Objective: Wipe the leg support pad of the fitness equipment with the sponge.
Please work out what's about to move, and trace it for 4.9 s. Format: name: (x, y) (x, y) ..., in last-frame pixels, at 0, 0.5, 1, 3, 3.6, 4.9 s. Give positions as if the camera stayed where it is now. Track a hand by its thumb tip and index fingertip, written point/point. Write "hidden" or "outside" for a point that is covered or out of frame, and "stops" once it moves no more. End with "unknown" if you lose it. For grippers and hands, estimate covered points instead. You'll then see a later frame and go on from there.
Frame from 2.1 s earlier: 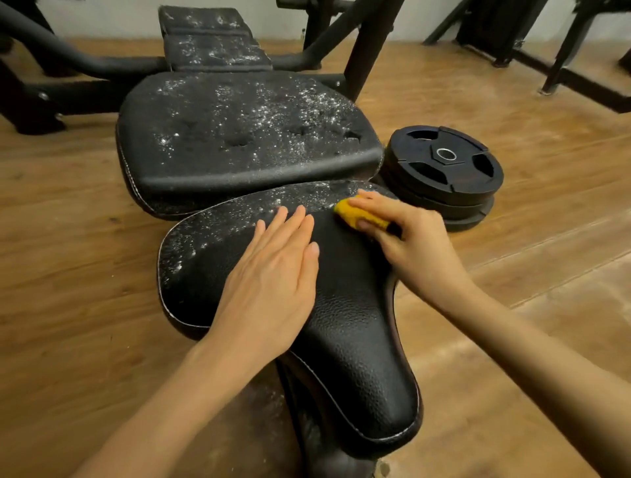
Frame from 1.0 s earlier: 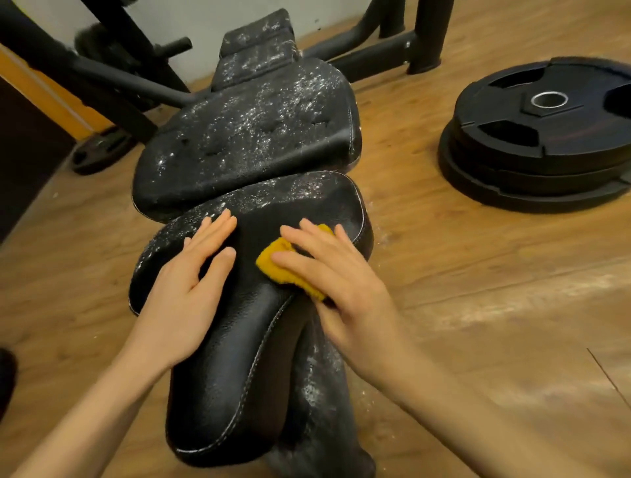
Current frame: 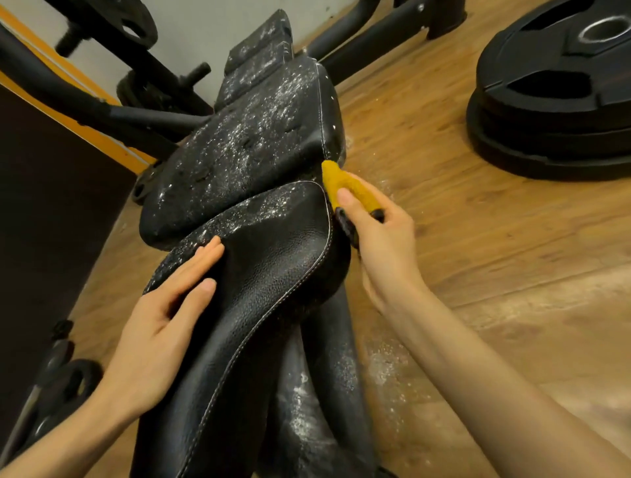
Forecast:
yellow sponge with dark scouring side: (350, 195) (344, 190) (289, 232) (232, 205) (271, 195) (217, 235)
left hand: (211, 283)/(225, 241) (213, 286)/(225, 243) (212, 283)/(219, 238) (205, 284)/(181, 251) (184, 288)/(166, 267) (189, 290)/(176, 277)
right hand: (336, 194)/(339, 176) (328, 186)/(324, 175) (286, 239)/(273, 230) (246, 202)/(215, 209) (301, 192)/(253, 200) (228, 246)/(206, 254)

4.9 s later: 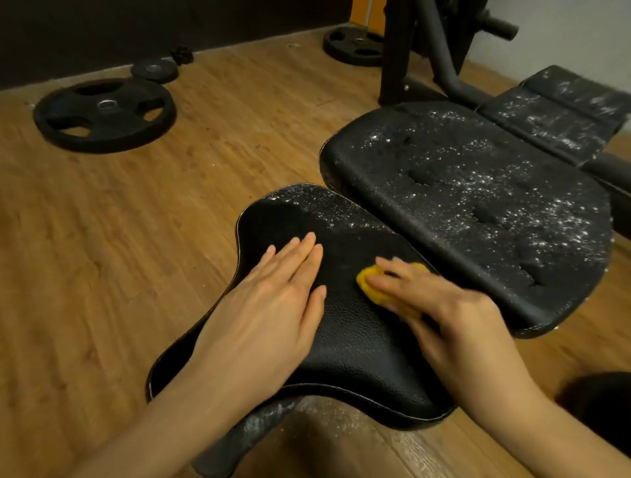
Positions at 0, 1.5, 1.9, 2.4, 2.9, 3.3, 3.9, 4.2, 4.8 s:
yellow sponge with dark scouring side: (388, 284) (369, 222) (369, 226) (330, 203) (319, 190) (311, 186) (279, 202) (254, 206) (260, 181)
left hand: (324, 288)/(320, 244) (314, 257)/(280, 204) (308, 258)/(271, 201) (305, 274)/(277, 261) (302, 275)/(273, 260) (302, 275)/(278, 263) (275, 250)/(251, 221) (281, 278)/(268, 278) (280, 277)/(266, 273)
right hand: (383, 303)/(362, 278) (367, 218)/(359, 218) (366, 220)/(359, 220) (329, 201)/(318, 191) (321, 192)/(306, 178) (311, 187)/(297, 174) (282, 207)/(262, 192) (252, 211)/(237, 201) (244, 192)/(255, 199)

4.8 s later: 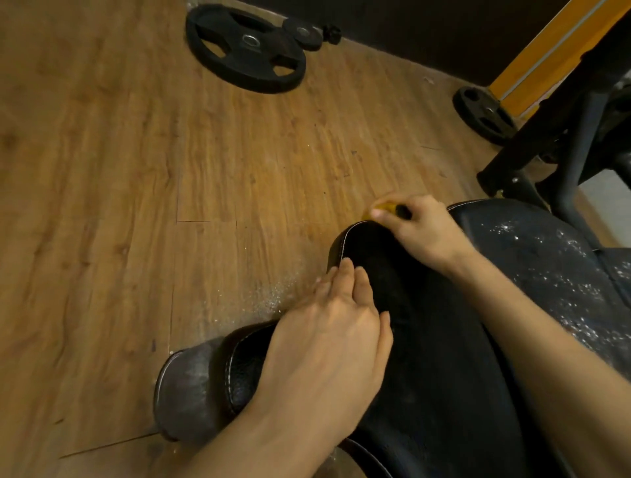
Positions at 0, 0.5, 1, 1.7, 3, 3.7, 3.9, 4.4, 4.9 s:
yellow sponge with dark scouring side: (389, 209) (385, 210) (397, 215) (457, 271) (577, 474) (507, 359) (541, 415) (500, 341) (463, 275)
left hand: (381, 322)/(351, 298) (379, 320)/(351, 293) (381, 318)/(352, 288) (410, 320)/(398, 256) (486, 396)/(480, 337) (485, 394)/(479, 346) (479, 394)/(469, 345) (475, 396)/(459, 346) (468, 396)/(456, 350)
right hand: (369, 209)/(371, 220) (377, 198)/(388, 211) (394, 211)/(390, 213) (459, 269)/(453, 246) outside/(558, 457) (515, 385)/(505, 350) (536, 451)/(524, 401) (511, 366)/(492, 332) (475, 295)/(455, 269)

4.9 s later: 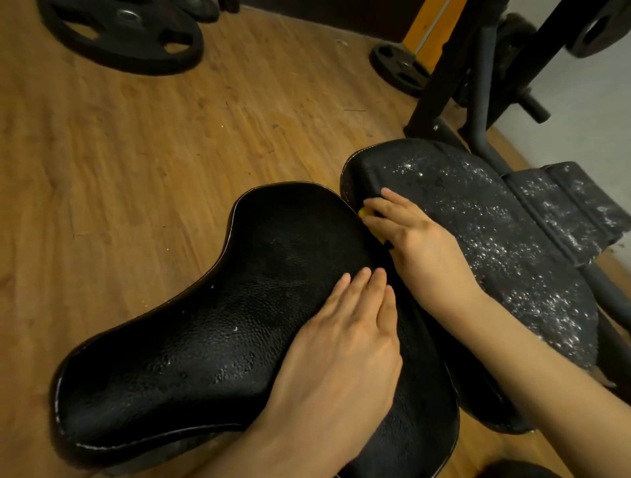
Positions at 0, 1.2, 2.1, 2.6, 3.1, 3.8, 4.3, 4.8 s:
yellow sponge with dark scouring side: (373, 222) (541, 387) (540, 439) (565, 414) (572, 369) (550, 408) (562, 356) (541, 315)
left hand: (381, 339)/(372, 297) (489, 376)/(498, 309) (497, 405)/(484, 315) (488, 403)/(488, 321) (491, 401)/(489, 320) (512, 378)/(499, 297) (527, 376)/(496, 283) (494, 370)/(454, 300)
right hand: (387, 239)/(365, 218) (521, 385)/(547, 367) (524, 434)/(559, 421) (550, 410)/(582, 396) (573, 365)/(565, 357) (547, 405)/(542, 383) (566, 358)/(552, 342) (545, 324)/(531, 307)

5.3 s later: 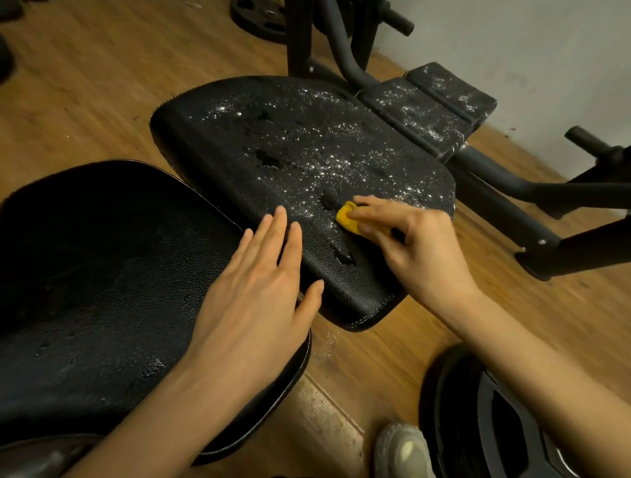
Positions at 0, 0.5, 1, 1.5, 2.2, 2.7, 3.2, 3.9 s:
yellow sponge with dark scouring side: (353, 219) (358, 254) (374, 215) (371, 245) (424, 212) (416, 245) (390, 204) (372, 220)
left hand: (324, 276)/(295, 219) (298, 258)/(274, 215) (328, 259)/(287, 198) (328, 250)/(286, 196) (342, 255)/(304, 206) (335, 253)/(299, 209) (344, 249)/(302, 202) (311, 232)/(257, 190)
right hand: (364, 233)/(349, 218) (361, 272)/(337, 253) (374, 226)/(356, 215) (377, 259)/(358, 254) (419, 221)/(412, 199) (410, 257)/(399, 236) (393, 209)/(373, 197) (379, 234)/(349, 224)

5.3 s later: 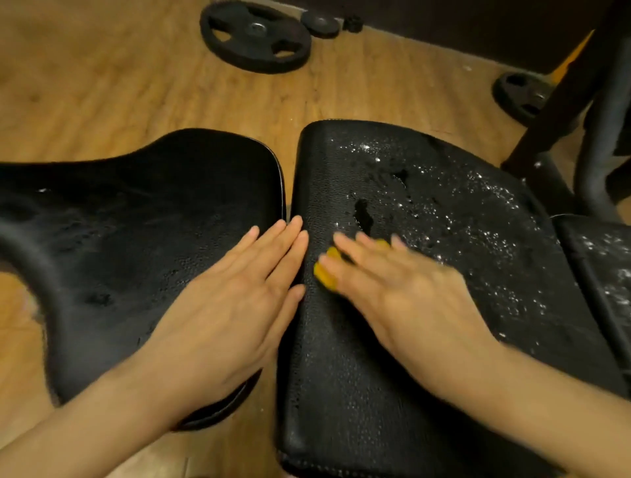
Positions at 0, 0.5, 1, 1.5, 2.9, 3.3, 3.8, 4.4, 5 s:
yellow sponge with dark scouring side: (342, 266) (386, 218) (376, 257) (423, 280) (418, 183) (383, 169) (363, 169) (394, 139) hidden
left hand: (303, 283)/(302, 231) (322, 285)/(311, 218) (324, 290)/(311, 218) (324, 289)/(311, 218) (337, 233)/(321, 170) (328, 229)/(312, 173) stops
right hand: (348, 286)/(331, 261) (384, 234)/(367, 191) (384, 271)/(363, 230) (438, 284)/(418, 235) (416, 193)/(403, 162) (384, 176)/(367, 150) (356, 182)/(334, 150) (401, 141)/(385, 120) (389, 110)/(383, 117)

